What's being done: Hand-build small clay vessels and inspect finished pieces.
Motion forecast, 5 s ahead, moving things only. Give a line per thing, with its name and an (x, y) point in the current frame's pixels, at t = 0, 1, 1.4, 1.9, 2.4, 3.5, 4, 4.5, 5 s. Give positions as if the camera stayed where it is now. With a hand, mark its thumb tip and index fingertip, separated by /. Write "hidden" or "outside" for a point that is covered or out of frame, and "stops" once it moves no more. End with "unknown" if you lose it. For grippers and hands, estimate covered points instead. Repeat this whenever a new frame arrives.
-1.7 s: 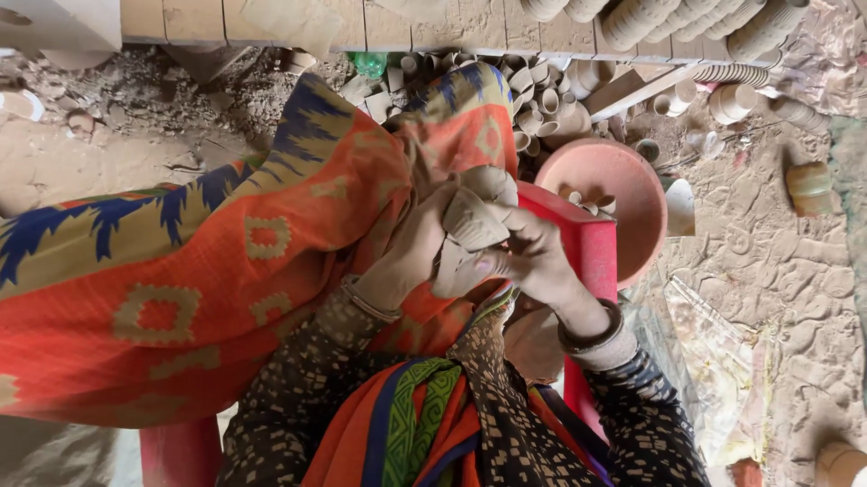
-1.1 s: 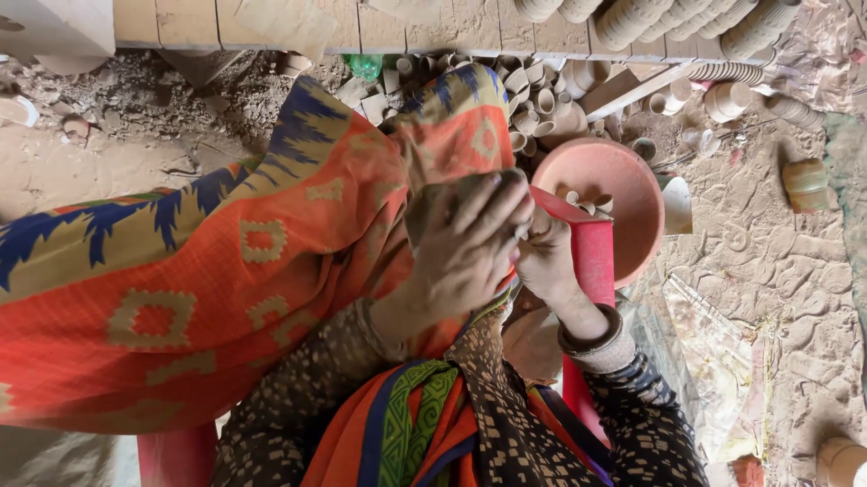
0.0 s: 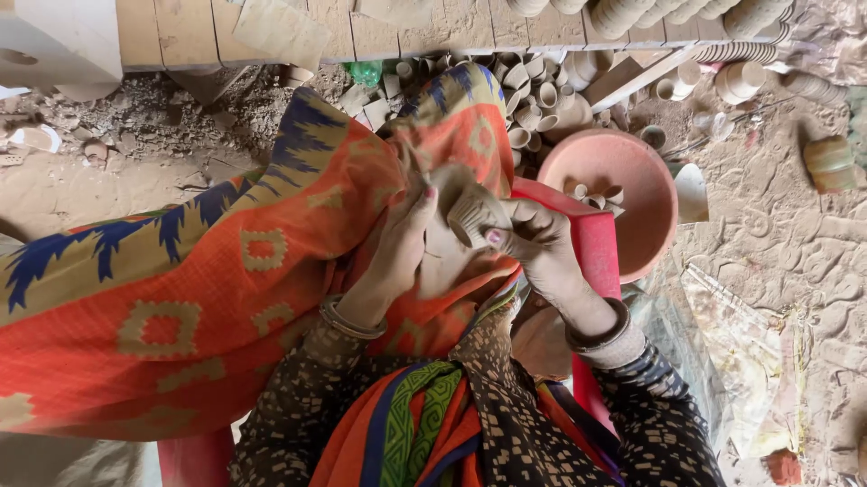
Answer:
small ribbed clay cup: (478, 216) (459, 222) (468, 239) (498, 208) (499, 209) (496, 204) (509, 195) (515, 188) (498, 205)
worn piece of sandpaper: (444, 237) (444, 185) (454, 185) (485, 221) (485, 225) (486, 221) (479, 202) (514, 188) (493, 203)
left hand: (429, 188)/(462, 178) (416, 180)/(461, 169) (430, 192)/(472, 175) (482, 234)/(482, 194) (494, 238)/(493, 239) (490, 233)/(486, 220) (485, 215)/(492, 214) (510, 226)/(527, 198) (515, 256)/(511, 222)
right hand: (490, 239)/(486, 215) (492, 241)/(473, 221) (468, 266)/(477, 201) (529, 193)/(491, 176) (525, 186)/(492, 185) (513, 165)/(485, 180) (527, 173)/(504, 170) (542, 159)/(508, 158) (498, 189)/(495, 170)

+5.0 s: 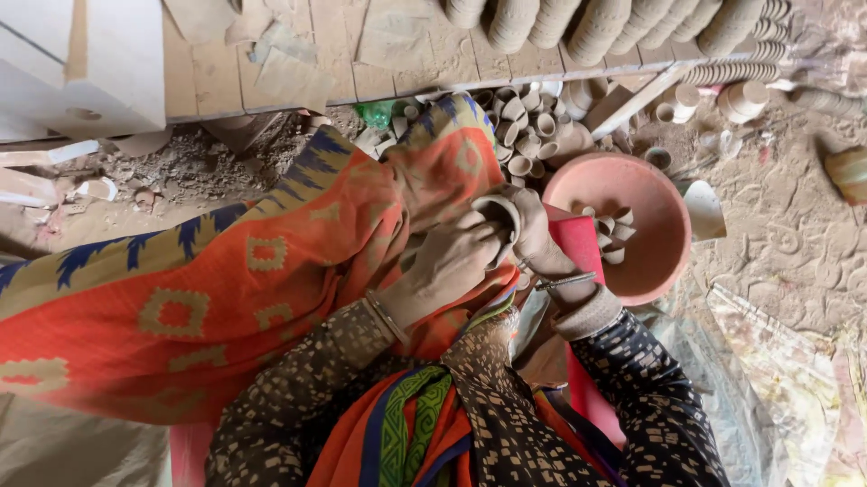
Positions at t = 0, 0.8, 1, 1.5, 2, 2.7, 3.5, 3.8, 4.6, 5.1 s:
small ribbed clay cup: (496, 226) (492, 226) (492, 238) (505, 211) (486, 238) (492, 232) (502, 227) (493, 236) (497, 243) (497, 241)
worn piece of sandpaper: (485, 223) (466, 225) (476, 246) (480, 215) (478, 245) (474, 237) (475, 221) (477, 228) (482, 246) hidden
left hand: (509, 272)/(503, 240) (488, 251)/(492, 239) (476, 255)/(487, 254) (473, 239)/(481, 218) (499, 261)/(492, 256) (499, 257)/(491, 251) (494, 250)/(495, 242) (487, 260)/(481, 246) (501, 247)/(499, 241) (506, 255)/(496, 248)
right hand: (494, 211)/(490, 194) (498, 206)/(487, 196) (478, 243)/(479, 219) (487, 209)/(489, 189) (476, 233)/(468, 226) (500, 207)/(478, 207) (511, 201)/(490, 214) (503, 233)/(502, 205) (505, 212)/(482, 202) (505, 207)/(496, 200)

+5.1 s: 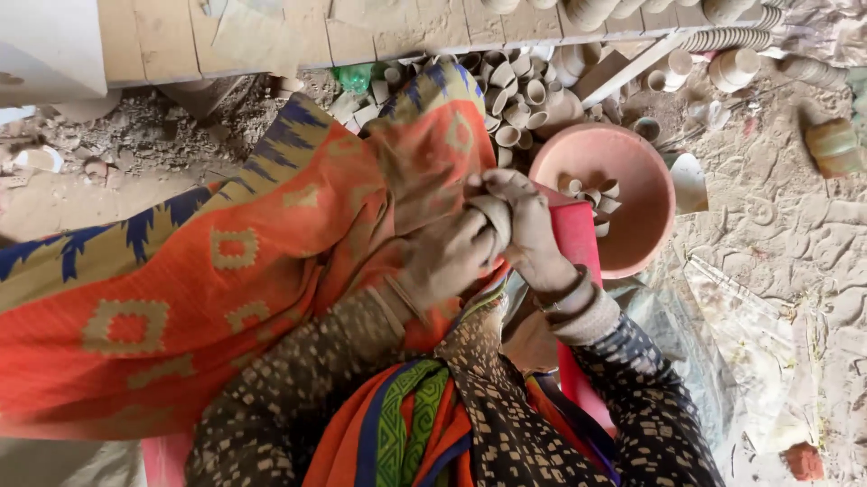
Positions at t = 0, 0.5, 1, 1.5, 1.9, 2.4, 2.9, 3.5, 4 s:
small ribbed clay cup: (490, 221) (487, 213) (493, 220) (473, 221) (471, 232) (468, 234) (443, 233) (455, 229) (459, 220)
worn piece of sandpaper: hidden hidden hidden (469, 220) (473, 226) (472, 227) (430, 225) (459, 216) (443, 226)
left hand: (501, 238)/(491, 230) (486, 229)/(483, 221) (497, 243)/(486, 236) (477, 239)/(476, 221) (492, 254)/(487, 238) (494, 231)/(496, 226) (449, 206)/(462, 199) (456, 228)/(461, 209) (449, 235)/(451, 229)
right hand: (500, 183)/(491, 175) (507, 178)/(489, 173) (496, 191)/(489, 185) (477, 191)/(457, 192) (477, 204)/(459, 187) (475, 211)/(450, 195) (454, 219)/(422, 204) (470, 190)/(448, 190) (467, 195)/(445, 194)

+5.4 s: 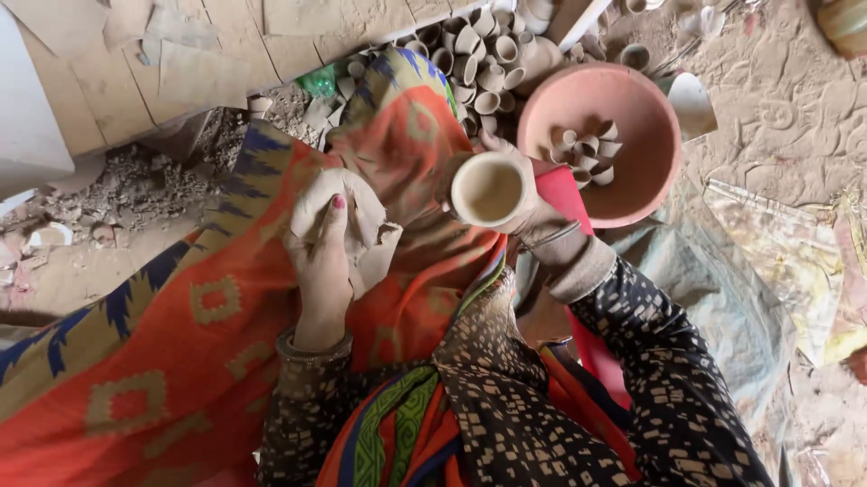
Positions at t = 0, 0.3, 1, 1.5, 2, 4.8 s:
small ribbed clay cup: (490, 191) (489, 180) (397, 209) (428, 161) (491, 172) (502, 85)
worn piece of sandpaper: (349, 223) (356, 219) (412, 237) (316, 210) (296, 210) hidden
left hand: (338, 198)/(338, 188) (320, 198)/(341, 178) (349, 199)/(370, 174) (338, 195)/(367, 161) (237, 201)/(279, 171) unknown
right hand: (488, 130)/(452, 181) (491, 118)/(448, 173) (408, 223)/(387, 189) (429, 202)/(420, 171) (496, 118)/(452, 159) (539, 95)/(485, 102)

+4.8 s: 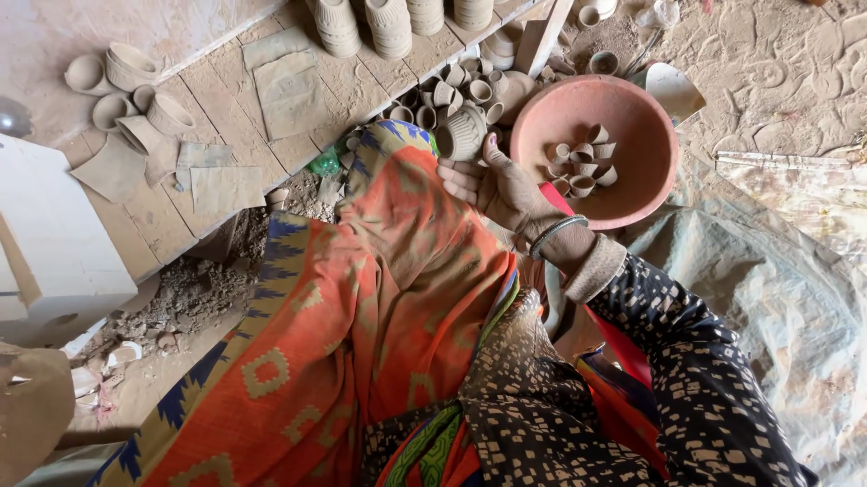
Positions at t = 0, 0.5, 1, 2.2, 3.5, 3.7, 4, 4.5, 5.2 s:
small ribbed clay cup: (462, 134) (467, 138) (488, 168) (376, 95) outside outside outside stops
worn piece of sandpaper: hidden (31, 402) hidden (220, 328) hidden hidden (240, 355) (269, 368) (241, 352)
small ribbed clay cup: (138, 133) (138, 133) (138, 133) (138, 133) (138, 133) (138, 133) (138, 133) (185, 111) (230, 66)
right hand: (497, 135)/(452, 152) (498, 139)/(458, 150) (498, 173)/(477, 190) (406, 89)/(403, 77) outside outside (211, 144)/(216, 143) (243, 116)/(236, 121) (306, 87)/(276, 73)

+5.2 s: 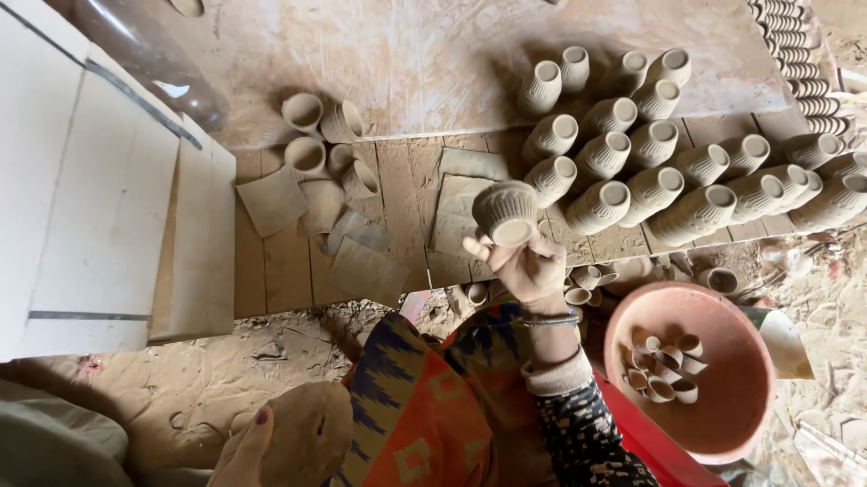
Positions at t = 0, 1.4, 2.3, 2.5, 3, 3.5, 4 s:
worn piece of sandpaper: (306, 430) (334, 420) (599, 363) (491, 357) (539, 380) (523, 398) (473, 372)
small ribbed clay cup: (507, 214) (598, 345) (609, 389) (629, 385) (587, 447) (574, 461) outside
left hand: (258, 411)/(284, 406) (300, 418)/(336, 388) (624, 373)/(615, 335) (484, 347)/(491, 328) (526, 386)/(530, 348) (504, 380)/(507, 347) (447, 348)/(466, 331)
right hand: (534, 236)/(502, 199) (627, 323)/(579, 298) (618, 367)/(603, 349) (618, 377)/(620, 361) (572, 408)/(571, 402) (553, 457)/(551, 443) (533, 479)/(524, 466)

